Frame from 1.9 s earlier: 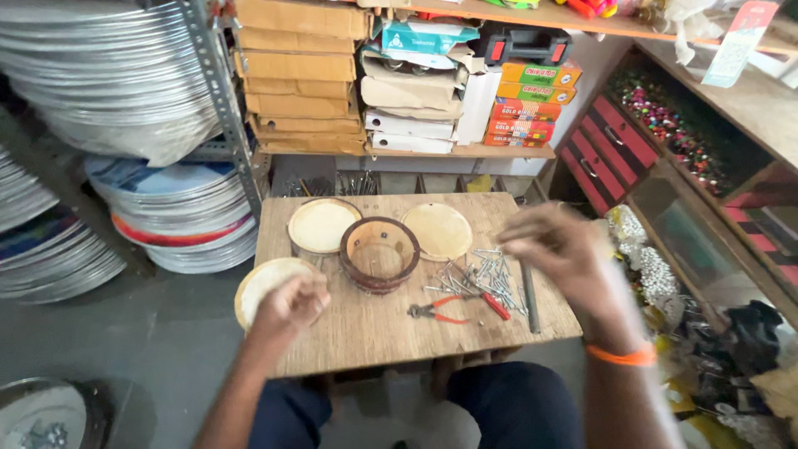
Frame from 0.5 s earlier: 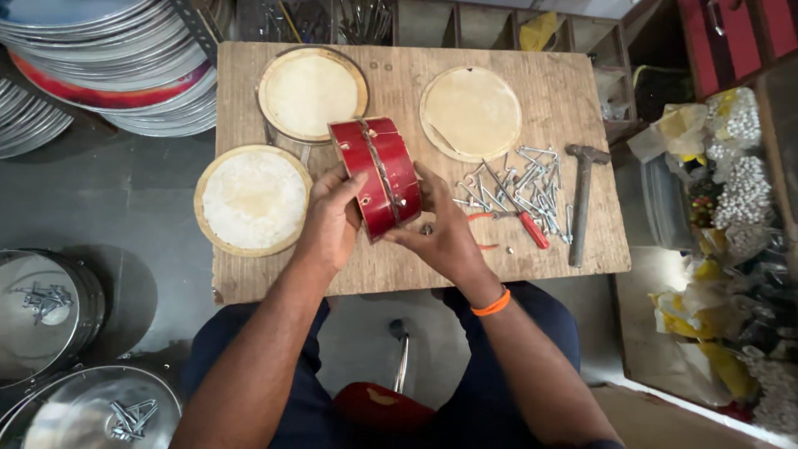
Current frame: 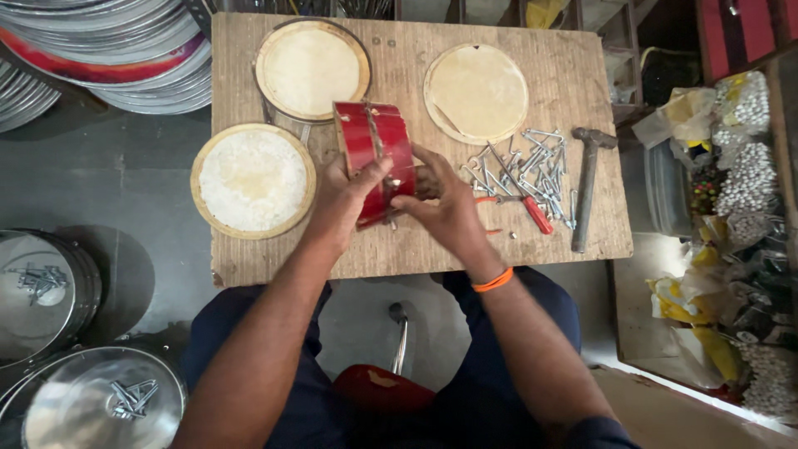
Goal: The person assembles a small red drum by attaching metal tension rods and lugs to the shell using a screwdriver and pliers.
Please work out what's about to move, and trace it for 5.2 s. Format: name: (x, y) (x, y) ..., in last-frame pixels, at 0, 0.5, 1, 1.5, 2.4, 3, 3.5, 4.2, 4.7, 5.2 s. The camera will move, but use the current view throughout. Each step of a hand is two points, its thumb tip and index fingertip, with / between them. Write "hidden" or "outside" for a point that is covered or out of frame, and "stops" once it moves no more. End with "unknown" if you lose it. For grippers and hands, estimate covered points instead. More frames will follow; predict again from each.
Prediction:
red drum shell: (375, 162) (358, 163) (354, 170) (360, 174) (379, 180) (379, 183) (385, 212) (356, 172) (358, 174) (379, 223)
red-handled screwdriver: (525, 200) (525, 200) (518, 175) (455, 222) (427, 190) (441, 159) (374, 180) (378, 247) (434, 176) hidden
metal eye-bolt lug: (395, 182) (362, 175) (355, 167) (369, 171) (389, 207) (389, 210) (398, 205) (368, 172) (370, 178) hidden
left hand: (376, 156)/(382, 149) (355, 148)/(355, 141) (346, 139)/(349, 134) (345, 139)/(355, 138) (385, 166)/(379, 173) (389, 168)/(386, 171) (382, 164)/(381, 159) (341, 131)/(347, 139) (354, 145)/(356, 145) (379, 159)/(378, 158)
right hand: (397, 204)/(412, 146) (495, 219)/(493, 208) (527, 194)/(533, 183) (469, 238)/(469, 251) (434, 198)/(449, 178) (464, 141)/(466, 127) (297, 119)/(297, 98) (373, 316)/(363, 305) (486, 178)/(489, 159) (304, 103)/(318, 94)

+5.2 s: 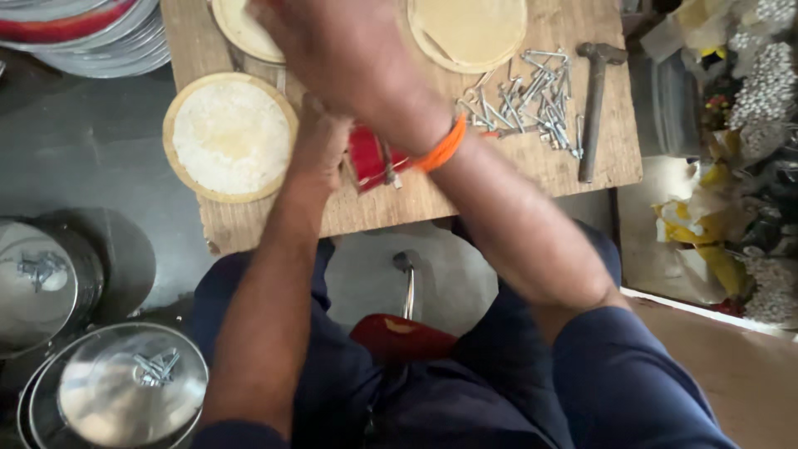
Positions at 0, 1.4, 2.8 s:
red drum shell: (374, 160) (374, 134) (375, 155)
red-handled screwdriver: hidden (373, 98) (244, 4)
right hand: (269, 18)/(283, 6) (292, 8)/outside (275, 60)/(266, 37)

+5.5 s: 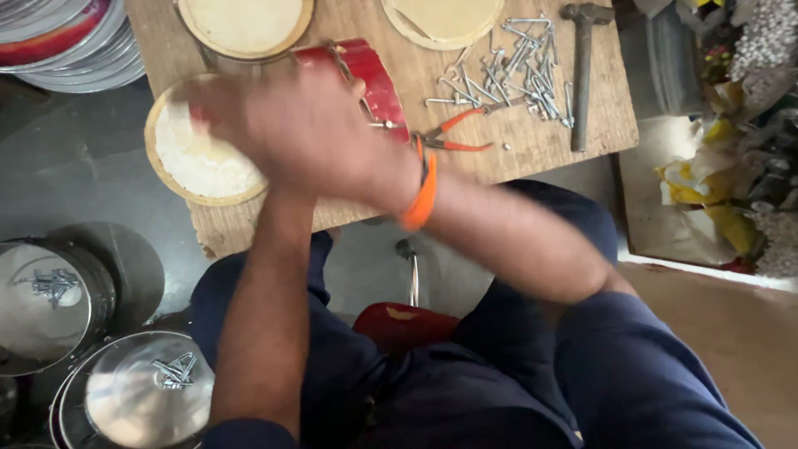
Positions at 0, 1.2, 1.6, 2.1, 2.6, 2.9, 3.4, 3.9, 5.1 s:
red drum shell: (368, 87) (363, 134) (341, 114) (346, 116) (367, 90) (339, 115) (342, 116) (372, 90) (369, 72)
red-handled screwdriver: (274, 118) hidden (370, 190) (427, 85) (365, 128) (375, 190) (422, 85) hidden (185, 74)
metal eye-bolt lug: (389, 125) hidden (361, 116) (376, 120) (389, 126) (363, 116) (370, 118) hidden hidden
left hand: (350, 90)/(343, 97) (354, 91)/(333, 78) (334, 78)/(331, 75) (341, 89)/(338, 92) (352, 87)/(349, 91) (335, 78)/(335, 83) (334, 84)/(337, 84) (363, 116)/(346, 92) (347, 87)/(345, 68)

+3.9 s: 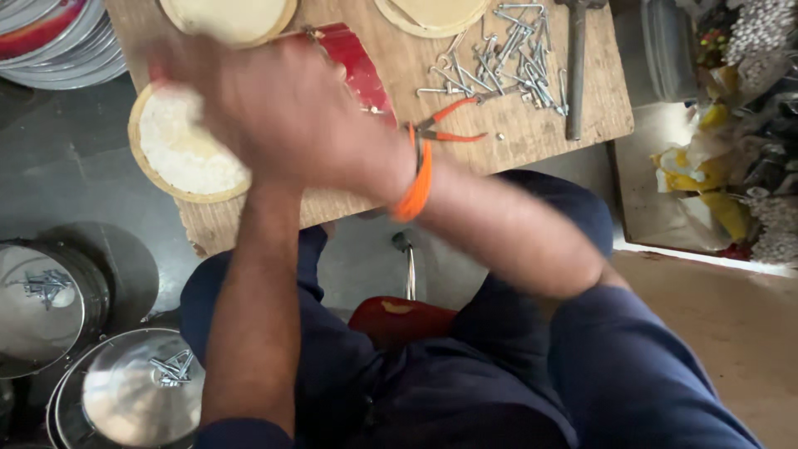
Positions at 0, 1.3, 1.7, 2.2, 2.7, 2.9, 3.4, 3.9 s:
red drum shell: (358, 72) (352, 53) (333, 102) (341, 99) (347, 79) (331, 101) (336, 99) (356, 152)
red-handled screwdriver: hidden (154, 56) (373, 182) (421, 64) (345, 121) (355, 188) (423, 90) hidden
metal eye-bolt lug: hidden hidden (355, 107) (375, 110) (378, 112) (352, 106) (364, 107) hidden
left hand: (349, 100)/(330, 75) (330, 69)/(328, 49) (321, 64)/(323, 62) (338, 71)/(328, 73) (341, 66)/(322, 72) (324, 66)/(321, 68) (329, 71)/(326, 70) (346, 84)/(344, 80)

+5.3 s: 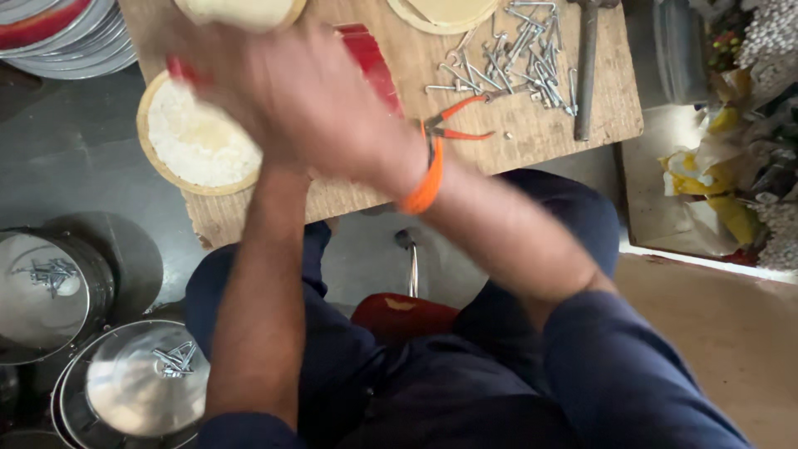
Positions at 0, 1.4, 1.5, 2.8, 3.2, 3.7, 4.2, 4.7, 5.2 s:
red drum shell: (369, 65) (350, 54) (368, 82) (355, 66) (336, 102) (345, 102) (365, 59) (336, 104) (351, 107)
red-handled screwdriver: (182, 70) hidden hidden (163, 121) (380, 172) (424, 82) (398, 132) (372, 181) (428, 96)
metal eye-bolt lug: hidden hidden hidden hidden (358, 98) (376, 115) (368, 110) (360, 104) (375, 125)
left hand: (344, 87)/(344, 73) (346, 91)/(361, 76) (354, 96)/(367, 82) (322, 83)/(318, 55) (312, 64)/(306, 42) (341, 75)/(325, 71) (355, 63)/(353, 62) (318, 61)/(326, 59) (345, 80)/(347, 72)
right hand: (226, 95)/(219, 42) (284, 125)/(245, 105) (319, 186)/(263, 174) (239, 67)/(180, 34) (399, 272)/(378, 251) (473, 36)/(464, 38) unknown

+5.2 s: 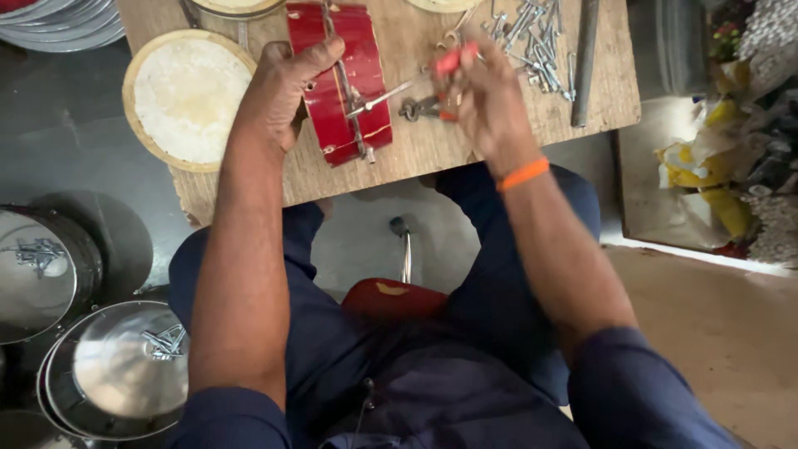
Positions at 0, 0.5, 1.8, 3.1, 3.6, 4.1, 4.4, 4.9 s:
red drum shell: (340, 82) (345, 33) (334, 85) (321, 93) (335, 88) (320, 79) (312, 80) (321, 85)
red-handled screwdriver: (421, 77) hidden (488, 70) (487, 100) (487, 100) (478, 94) (484, 67) (441, 99)
metal eye-bolt lug: (368, 106) hidden (413, 62) stops
left hand: (333, 52)/(337, 47) (327, 32)/(318, 35) (319, 40)/(318, 46) (260, 21)/(286, 20) (336, 50)/(330, 37) (286, 32)/(297, 25) (270, 17)/(289, 16) (289, 27)/(314, 34)
right hand: (465, 54)/(465, 32) (263, 97)/(236, 77) (535, 80)/(543, 58) (391, 147)/(377, 86) (369, 114)/(357, 92) (496, 119)/(504, 98) (499, 91)/(499, 76) (458, 113)/(455, 93)

